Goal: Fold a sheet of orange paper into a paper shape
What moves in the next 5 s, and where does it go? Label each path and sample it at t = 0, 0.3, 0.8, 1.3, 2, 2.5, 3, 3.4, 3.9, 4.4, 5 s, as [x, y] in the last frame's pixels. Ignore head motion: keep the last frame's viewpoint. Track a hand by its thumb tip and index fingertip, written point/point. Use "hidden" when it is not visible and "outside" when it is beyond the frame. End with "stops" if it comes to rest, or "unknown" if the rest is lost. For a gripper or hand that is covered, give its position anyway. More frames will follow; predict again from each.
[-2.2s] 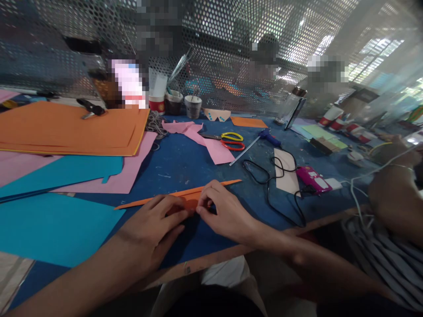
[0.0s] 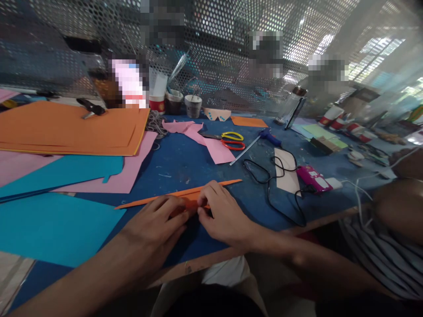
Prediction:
left hand: [179, 225]/[194, 221] [177, 223]/[197, 213] [180, 221]/[195, 215] [178, 221]/[196, 213] [180, 219]/[194, 214] [180, 218]/[193, 214] [180, 221]/[194, 215] [175, 225]/[189, 212] [182, 218]/[189, 213] [189, 215]/[188, 214] [187, 211]/[187, 213]
right hand: [204, 208]/[203, 208] [204, 208]/[201, 207] [215, 206]/[202, 212] [210, 220]/[201, 219] [211, 218]/[202, 220] [211, 218]/[201, 218] [213, 220]/[203, 221] [220, 219]/[206, 219] [211, 222]/[198, 220] [210, 222]/[197, 220] [206, 213]/[198, 213]

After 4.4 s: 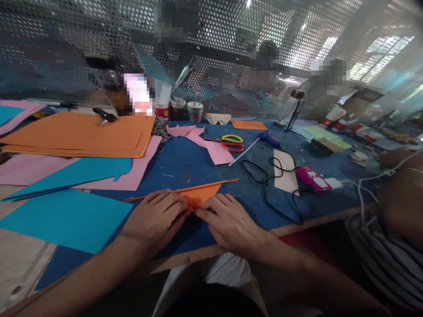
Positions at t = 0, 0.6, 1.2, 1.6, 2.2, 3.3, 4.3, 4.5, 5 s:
right hand: [208, 218]/[197, 216] [204, 209]/[197, 208] [199, 204]/[195, 206] [198, 202]/[193, 205] [198, 203]/[194, 204] [201, 202]/[196, 204] [200, 201]/[196, 203] [199, 202]/[195, 203] [200, 204]/[195, 204]

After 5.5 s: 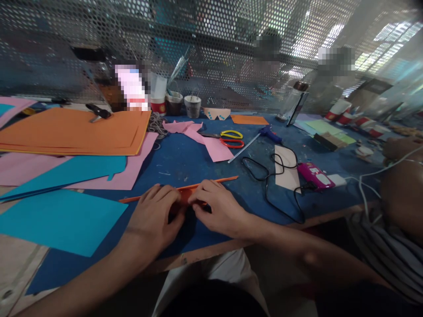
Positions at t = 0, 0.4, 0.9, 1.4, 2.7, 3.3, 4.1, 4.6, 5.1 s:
left hand: [182, 204]/[180, 209] [179, 206]/[181, 208] [165, 219]/[186, 209] [161, 222]/[186, 210] [162, 224]/[186, 210] [166, 223]/[187, 211] stops

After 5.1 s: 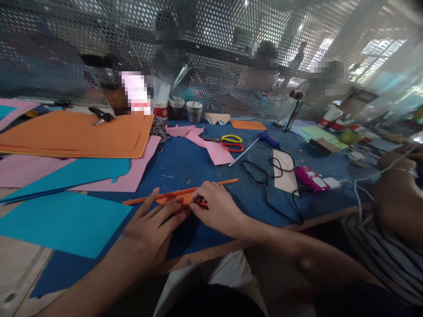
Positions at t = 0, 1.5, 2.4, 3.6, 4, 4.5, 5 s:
folded orange paper: [186, 196] [185, 197] [185, 197] [192, 198] [191, 201] [193, 200] [191, 169]
left hand: [170, 224]/[190, 212] [170, 224]/[190, 216] [178, 232]/[189, 214] [171, 217]/[187, 207] [186, 197]/[189, 188] [189, 191]/[192, 190] [184, 171]/[184, 167]
right hand: [195, 203]/[194, 206] [195, 205]/[192, 203] [195, 205]/[193, 201] [212, 186]/[205, 185] [212, 188]/[211, 189] [212, 188]/[210, 188] [238, 175]/[239, 158]

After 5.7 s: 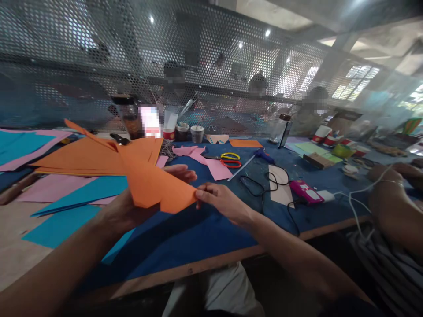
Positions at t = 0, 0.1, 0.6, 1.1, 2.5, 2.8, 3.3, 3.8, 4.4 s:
folded orange paper: [155, 183] [161, 180] [179, 181] [181, 185] [182, 187] [182, 187] [181, 191] [178, 193] [183, 198]
left hand: [167, 180]/[180, 178] [168, 181]/[178, 175] [168, 182]/[176, 177] [177, 193]/[176, 188] [178, 190]/[179, 184] [180, 194]/[180, 183] [172, 182]/[172, 183] [175, 187]/[174, 183] [183, 196]/[181, 187]
right hand: [194, 191]/[195, 200] [200, 186]/[200, 191] [210, 181]/[210, 184] [210, 183]/[209, 187] [211, 186]/[211, 193] [210, 185]/[213, 196] [209, 191]/[209, 192] [205, 194]/[204, 195] [200, 201]/[201, 204]

